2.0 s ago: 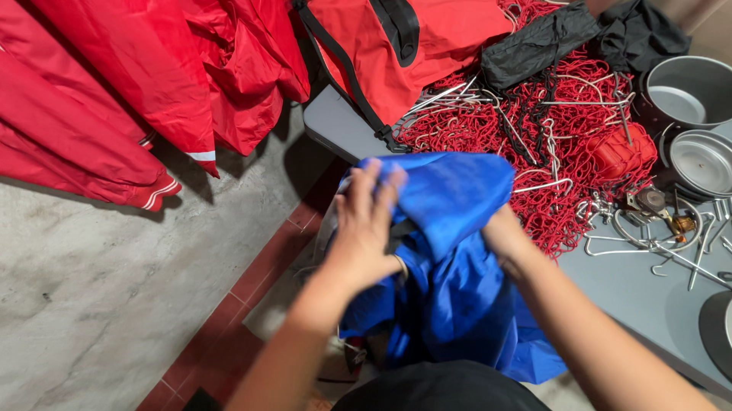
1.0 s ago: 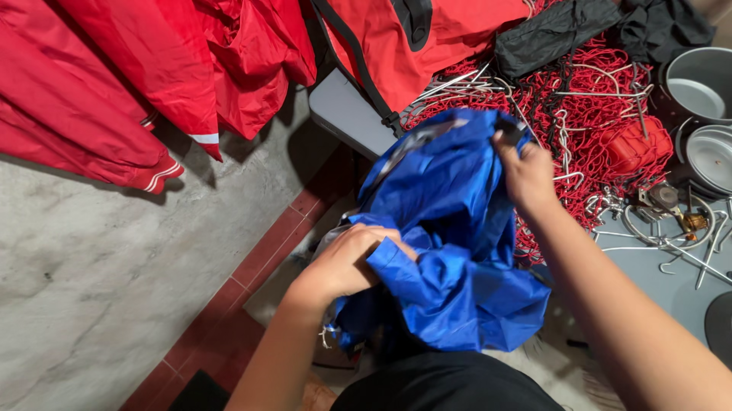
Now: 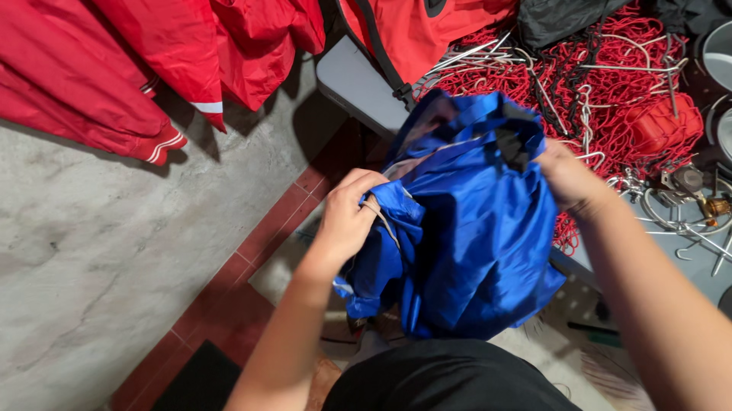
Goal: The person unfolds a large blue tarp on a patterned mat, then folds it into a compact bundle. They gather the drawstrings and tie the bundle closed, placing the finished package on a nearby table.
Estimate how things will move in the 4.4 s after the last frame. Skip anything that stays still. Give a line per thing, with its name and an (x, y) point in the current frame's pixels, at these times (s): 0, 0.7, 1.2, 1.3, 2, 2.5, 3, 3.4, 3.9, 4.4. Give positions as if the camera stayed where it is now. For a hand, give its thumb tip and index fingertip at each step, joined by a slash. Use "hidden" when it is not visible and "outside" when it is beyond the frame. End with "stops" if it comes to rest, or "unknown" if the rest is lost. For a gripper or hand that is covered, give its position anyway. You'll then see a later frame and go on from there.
large blue tarp: (457, 223) (434, 211) (420, 219) (421, 221) (438, 182) (437, 252) (429, 254) (418, 227) (420, 200) (428, 187)
left hand: (384, 193)/(386, 184) (347, 190)/(367, 187) (426, 184)/(454, 166) (413, 179)/(426, 168) (403, 188)/(385, 124) (421, 191)/(431, 106) (414, 186)/(429, 165) (402, 155)/(416, 141) (382, 125)/(404, 101) (408, 62)/(422, 41)
right hand: (520, 150)/(506, 146) (489, 121)/(478, 116) (426, 181)/(424, 152) (438, 179)/(435, 167) (465, 79)/(452, 79) (431, 183)/(417, 169) (442, 197)/(450, 159) (443, 263)/(469, 237) (478, 265)/(481, 250) (453, 273)/(487, 248)

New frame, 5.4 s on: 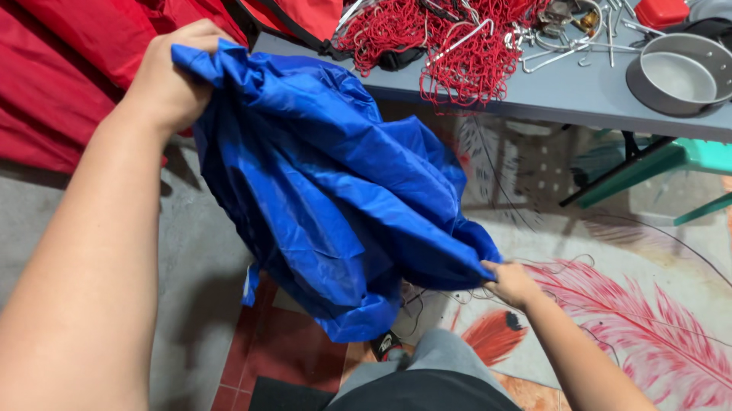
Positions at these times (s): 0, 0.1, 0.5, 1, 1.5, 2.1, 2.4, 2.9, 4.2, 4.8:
large blue tarp: (337, 188) (335, 186) (322, 197) (314, 221) (331, 253) (306, 266) (295, 284) (273, 310) (426, 158) (464, 183)
left hand: (212, 72)/(232, 65) (207, 68)/(225, 62) (214, 99)/(212, 95) (140, 142)/(142, 133) (190, 213)/(205, 196) (163, 264)/(170, 276) (176, 311)/(173, 320) (133, 298)/(138, 300) (265, 157)/(271, 154) (327, 213)/(336, 213)
right hand: (482, 285)/(479, 265) (476, 298)/(476, 272) (467, 275)/(456, 265) (447, 269)/(445, 258) (470, 250)/(454, 207) (404, 207)/(383, 206) (367, 223)/(350, 223) (386, 277)/(342, 227) (573, 183)/(580, 188) (490, 255)/(487, 248)

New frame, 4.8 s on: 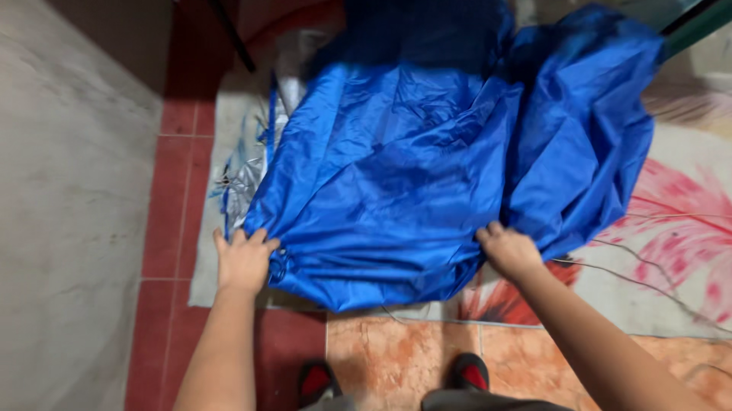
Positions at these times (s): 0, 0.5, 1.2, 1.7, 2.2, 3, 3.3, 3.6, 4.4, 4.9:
large blue tarp: (440, 160) (425, 194) (447, 198) (442, 195) (449, 198) (455, 204) (452, 196) (450, 192) (459, 177) (465, 177)
left hand: (261, 250)/(275, 243) (257, 246)/(268, 240) (255, 213)/(252, 202) (252, 200)/(233, 204) (260, 187)/(249, 184) (363, 221)/(369, 209) (338, 206)/(352, 192) (322, 201)/(342, 197) (371, 55)/(371, 50) (420, 175)/(416, 140)
right hand: (491, 246)/(483, 236) (482, 236)/(475, 210) (608, 297)/(610, 298) (471, 353)/(452, 301) (470, 322)/(464, 297) (491, 267)/(495, 238) (530, 279)/(527, 244) (553, 298)/(549, 285) (620, 190)/(622, 180) (531, 165)/(556, 133)

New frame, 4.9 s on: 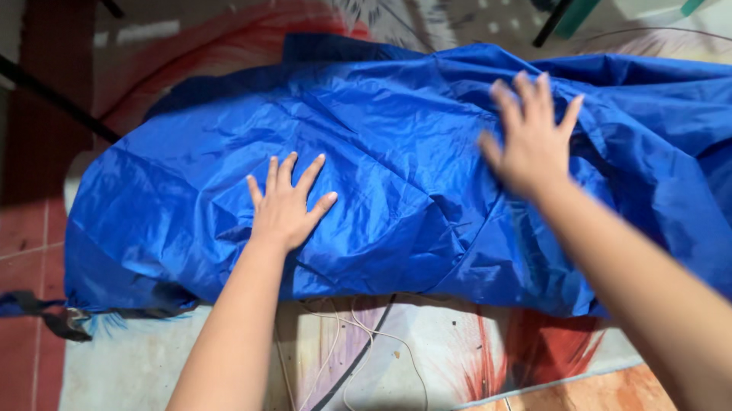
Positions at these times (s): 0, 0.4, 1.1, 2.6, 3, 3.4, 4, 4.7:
large blue tarp: (400, 183) (392, 190) (401, 240) (410, 269) (427, 240) (421, 271) (417, 248) (437, 174)
left hand: (339, 199)/(320, 153) (289, 300)/(300, 231) (259, 294)/(272, 288) (272, 287)/(269, 275) (314, 172)/(317, 169) (328, 232)/(317, 259) (333, 284)/(340, 268) (331, 257)/(353, 234)
right hand: (481, 142)/(500, 91) (507, 285)/(488, 229) (545, 303)/(547, 306) (609, 284)/(600, 281) (603, 243)/(610, 229) (555, 360)/(530, 328) (535, 259)/(536, 246) (559, 240)/(533, 227)

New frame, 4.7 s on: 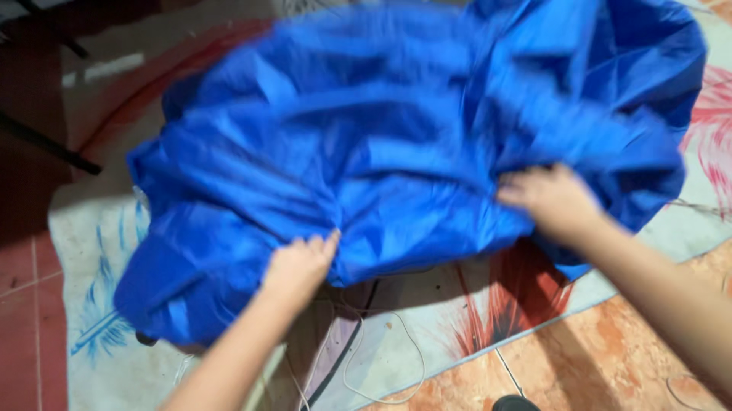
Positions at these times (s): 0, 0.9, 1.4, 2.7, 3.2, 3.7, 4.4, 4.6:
large blue tarp: (406, 160) (413, 203) (408, 204) (439, 188) (438, 192) (426, 196) (402, 193) (386, 184)
left hand: (316, 256)/(334, 230) (451, 246)/(445, 200) (419, 209)/(407, 178) (349, 131)/(317, 90) (390, 177)/(385, 146) (481, 318)/(487, 235) (405, 234)/(389, 202) (346, 204)/(350, 195)
right hand: (526, 205)/(502, 196) (636, 211)/(612, 226) (612, 210)/(606, 205) (659, 83)/outside (631, 159)/(670, 120) (626, 212)/(658, 245) (573, 121)/(568, 103) (462, 162)/(452, 146)

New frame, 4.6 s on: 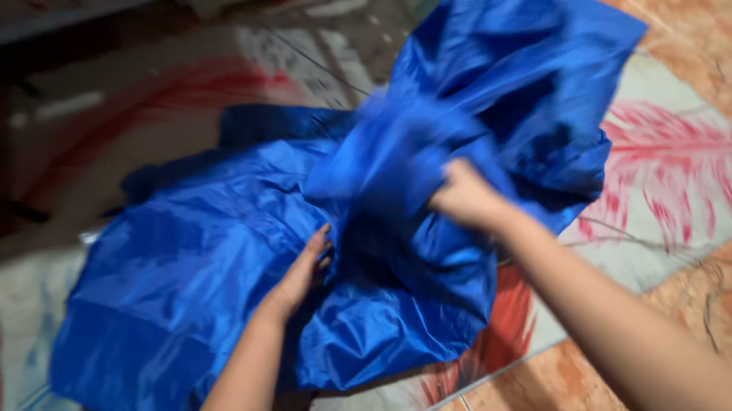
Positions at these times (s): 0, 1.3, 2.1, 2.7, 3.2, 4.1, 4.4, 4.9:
large blue tarp: (355, 217) (293, 230) (303, 243) (298, 242) (296, 242) (283, 232) (273, 238) (295, 239)
left hand: (318, 235)/(325, 226) (403, 233)/(371, 206) (252, 299)/(243, 278) (282, 275)/(289, 250) (247, 225)/(259, 227) (104, 323)/(169, 288) (171, 287)/(147, 286) (174, 291)/(176, 294)
right hand: (420, 196)/(412, 182) (340, 275)/(337, 252) (398, 339)/(403, 308) (352, 316)/(299, 281) (362, 226)/(366, 196) (185, 305)/(166, 277) (201, 313)/(173, 284) (423, 233)/(417, 248)

